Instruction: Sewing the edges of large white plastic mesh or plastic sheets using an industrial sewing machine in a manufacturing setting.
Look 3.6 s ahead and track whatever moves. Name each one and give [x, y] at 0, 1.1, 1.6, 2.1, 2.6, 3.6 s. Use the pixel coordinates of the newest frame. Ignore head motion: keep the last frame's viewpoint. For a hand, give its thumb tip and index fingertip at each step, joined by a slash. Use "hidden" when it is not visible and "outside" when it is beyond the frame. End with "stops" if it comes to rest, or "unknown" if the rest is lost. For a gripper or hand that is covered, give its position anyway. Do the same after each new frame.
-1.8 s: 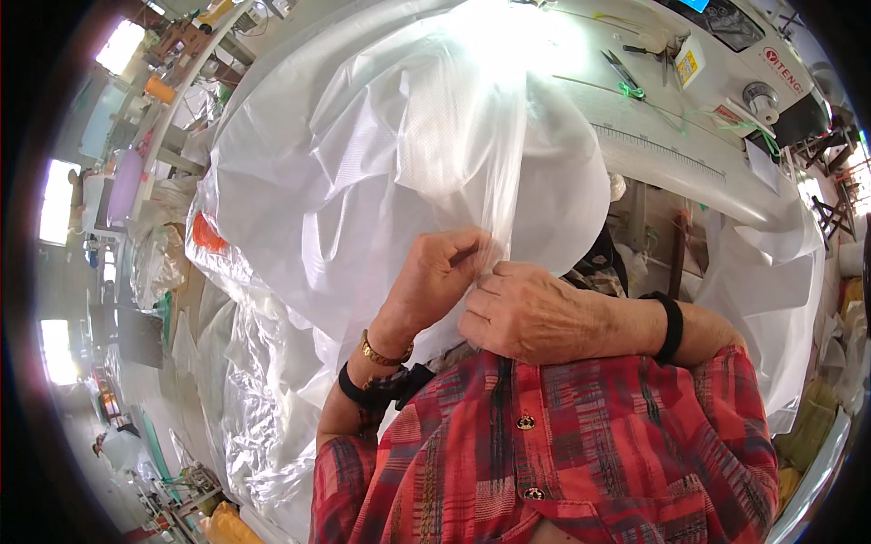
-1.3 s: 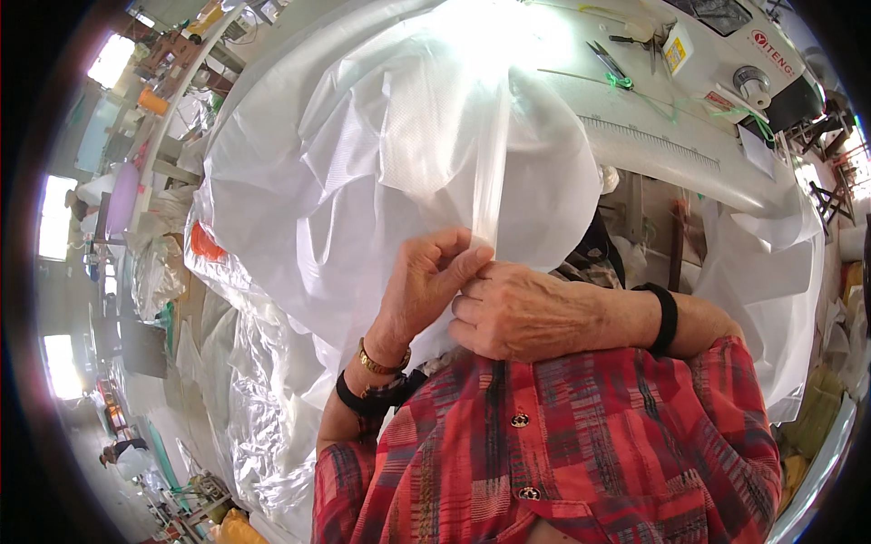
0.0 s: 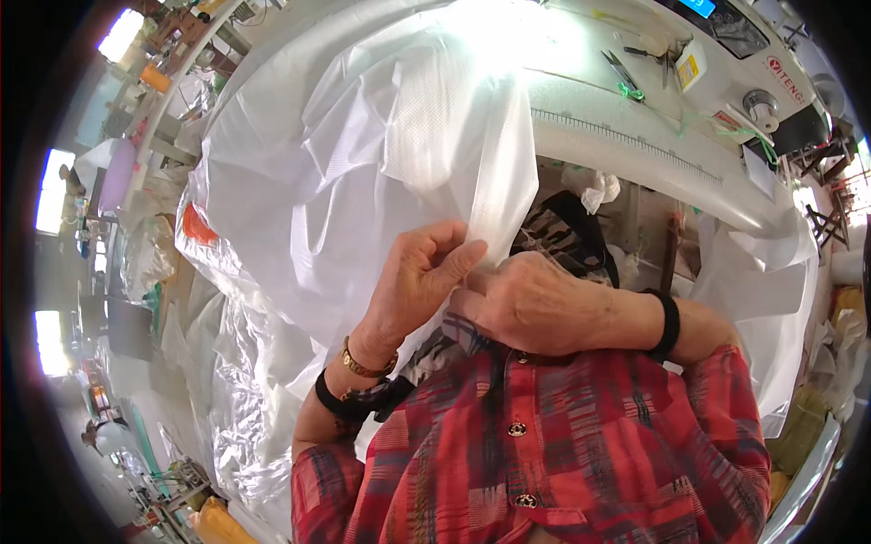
large white plastic sheet: [361, 170] [340, 162] [344, 196] [332, 191] [334, 183] [349, 162]
left hand: [475, 242]/[473, 260] [428, 261]/[430, 256] [432, 258]/[438, 267] [443, 268]/[431, 225] [428, 256]/[430, 221] [463, 264]/[476, 245]
right hand: [484, 315]/[468, 297] [474, 237]/[470, 225] [462, 250]/[451, 237] [457, 254]/[448, 245] [446, 209]/[453, 193] [496, 74]/[516, 53]

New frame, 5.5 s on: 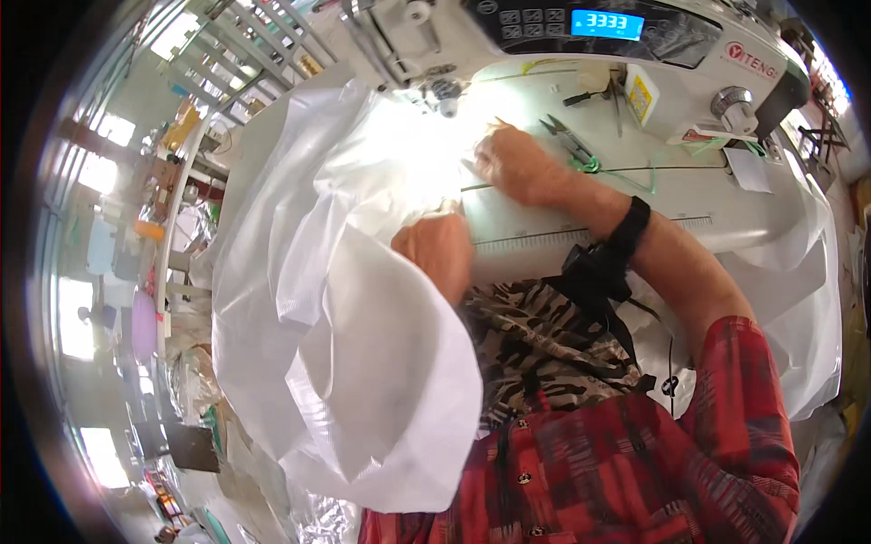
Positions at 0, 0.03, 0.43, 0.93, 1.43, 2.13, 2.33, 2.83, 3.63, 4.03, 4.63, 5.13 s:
large white plastic sheet: [340, 286] [338, 284] [332, 267] [331, 271] [334, 270] [343, 279] [333, 293] [341, 286] [326, 339] [326, 344] [359, 366] [361, 347]
left hand: [451, 219]/[444, 225] [452, 220]/[447, 225] [433, 186]/[425, 194] [437, 204]/[431, 203] [440, 180]/[435, 172] [285, 370]/[220, 330] [338, 353]/[332, 353] [273, 243]/[255, 226] [233, 327]/[209, 308] [463, 431]/[470, 406] [330, 376]/[310, 341] [475, 369]/[470, 358]
right hand: [468, 162]/[476, 159] [467, 166]/[476, 161] [456, 176]/[462, 172] [475, 185]/[473, 182] [458, 176]/[471, 172] [480, 165]/[473, 156] [462, 169]/[459, 157] [463, 177]/[443, 165] [481, 170]/[457, 160] [456, 342]/[469, 332] [529, 372]/[505, 361] [593, 392]/[565, 384]

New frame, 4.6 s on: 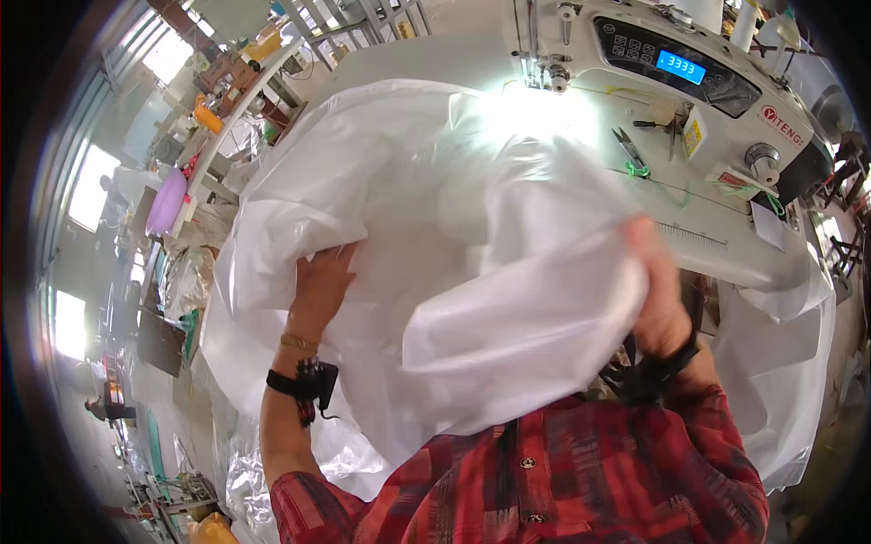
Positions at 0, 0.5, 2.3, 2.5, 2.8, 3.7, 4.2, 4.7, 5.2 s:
large white plastic sheet: [408, 258] [409, 252] [398, 246] [400, 237] [397, 215] [409, 228] [413, 214] [412, 237] [419, 232]
left hand: [354, 283]/[352, 242] [492, 324]/[490, 314] [264, 259]/[247, 238] [272, 220]/[257, 201] [431, 238]/[449, 212] [384, 274]/[385, 231] [127, 388]/[128, 357] [273, 450]/[274, 443] [440, 281]/[448, 255]
right hand: [588, 257]/[567, 253] [615, 333]/[593, 318] [498, 318]/[503, 302] [487, 274]/[487, 255] [439, 227]/[436, 236] [609, 368]/[620, 357] [532, 238]/[530, 225] [465, 244]/[448, 193] [495, 294]/[486, 282]

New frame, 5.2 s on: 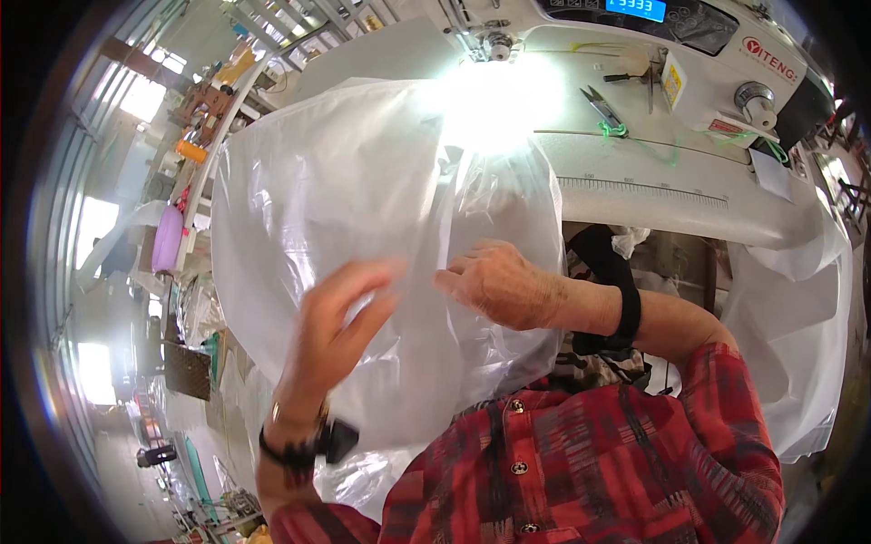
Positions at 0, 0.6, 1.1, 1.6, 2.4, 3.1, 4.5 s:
large white plastic sheet: [374, 245] [371, 246] [373, 267] [386, 264] [372, 265] [370, 257] [366, 282]
left hand: [392, 298]/[396, 270] [468, 223]/[441, 208] [478, 242]/[444, 236] [467, 227]/[435, 222] [458, 195]/[431, 203] [475, 208]/[475, 220] [478, 239]/[467, 252]
right hand: [466, 292]/[452, 282] [481, 182]/[485, 167] [489, 183]/[482, 160] [485, 182]/[478, 161] [470, 282]/[440, 243] [518, 270]/[528, 257] [494, 303]/[512, 298]

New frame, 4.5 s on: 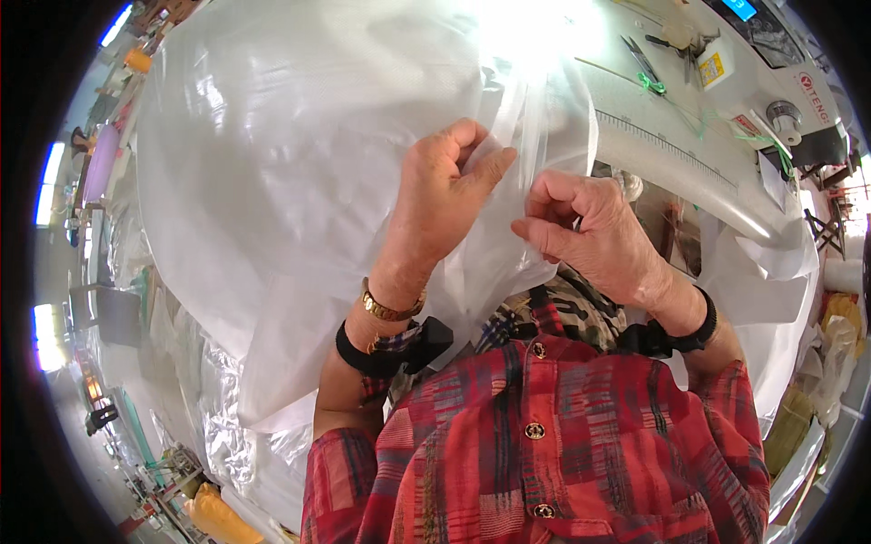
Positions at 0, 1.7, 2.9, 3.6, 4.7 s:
large white plastic sheet: [347, 184] [350, 178] [359, 148] [344, 154] [314, 139]
left hand: [506, 152]/[488, 165] [478, 153]/[466, 158] [493, 115]/[493, 128] [505, 133]/[503, 145] [466, 28]/[456, 33]
right hand: [520, 232]/[541, 229] [539, 169]/[539, 171] [480, 221]/[464, 182] [551, 183]/[565, 193] [361, 166]/[341, 143]

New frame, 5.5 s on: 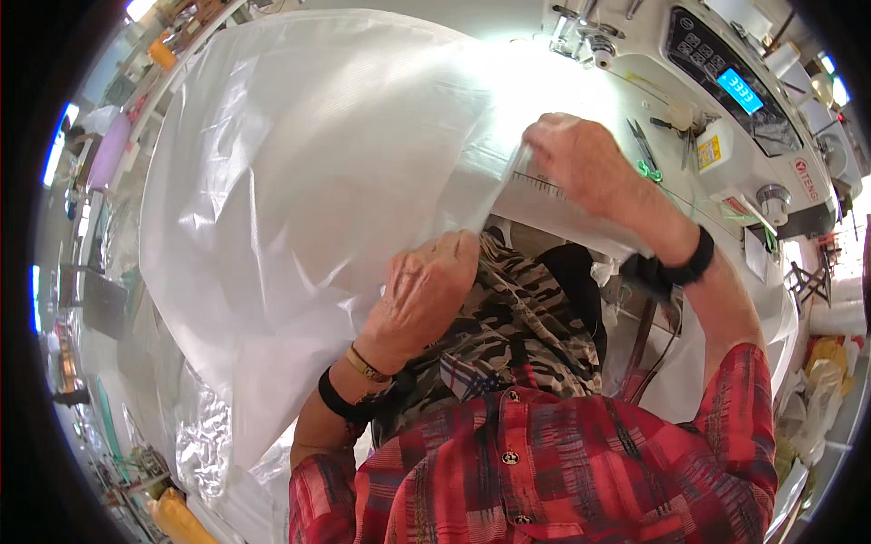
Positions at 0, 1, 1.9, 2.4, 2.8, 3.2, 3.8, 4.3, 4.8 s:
large white plastic sheet: [320, 204] [321, 221] [328, 230] [327, 227] [329, 212] [320, 217] [350, 203] [349, 208] [340, 195]
left hand: [452, 263]/[459, 253] [469, 262]/[470, 250] [469, 263]/[478, 226] [476, 233]/[472, 230] [456, 235]/[465, 210] [464, 258]/[480, 220] [522, 261]/[536, 243] [524, 245]/[537, 222] [515, 218]/[515, 217]
right hand: [534, 152]/[542, 148] [548, 125]/[542, 118] [533, 113]/[536, 109] [544, 121]/[529, 110] [537, 116]/[535, 111] [535, 110]/[534, 104] [544, 133]/[560, 106] [547, 128]/[558, 116] [543, 131]/[546, 118]

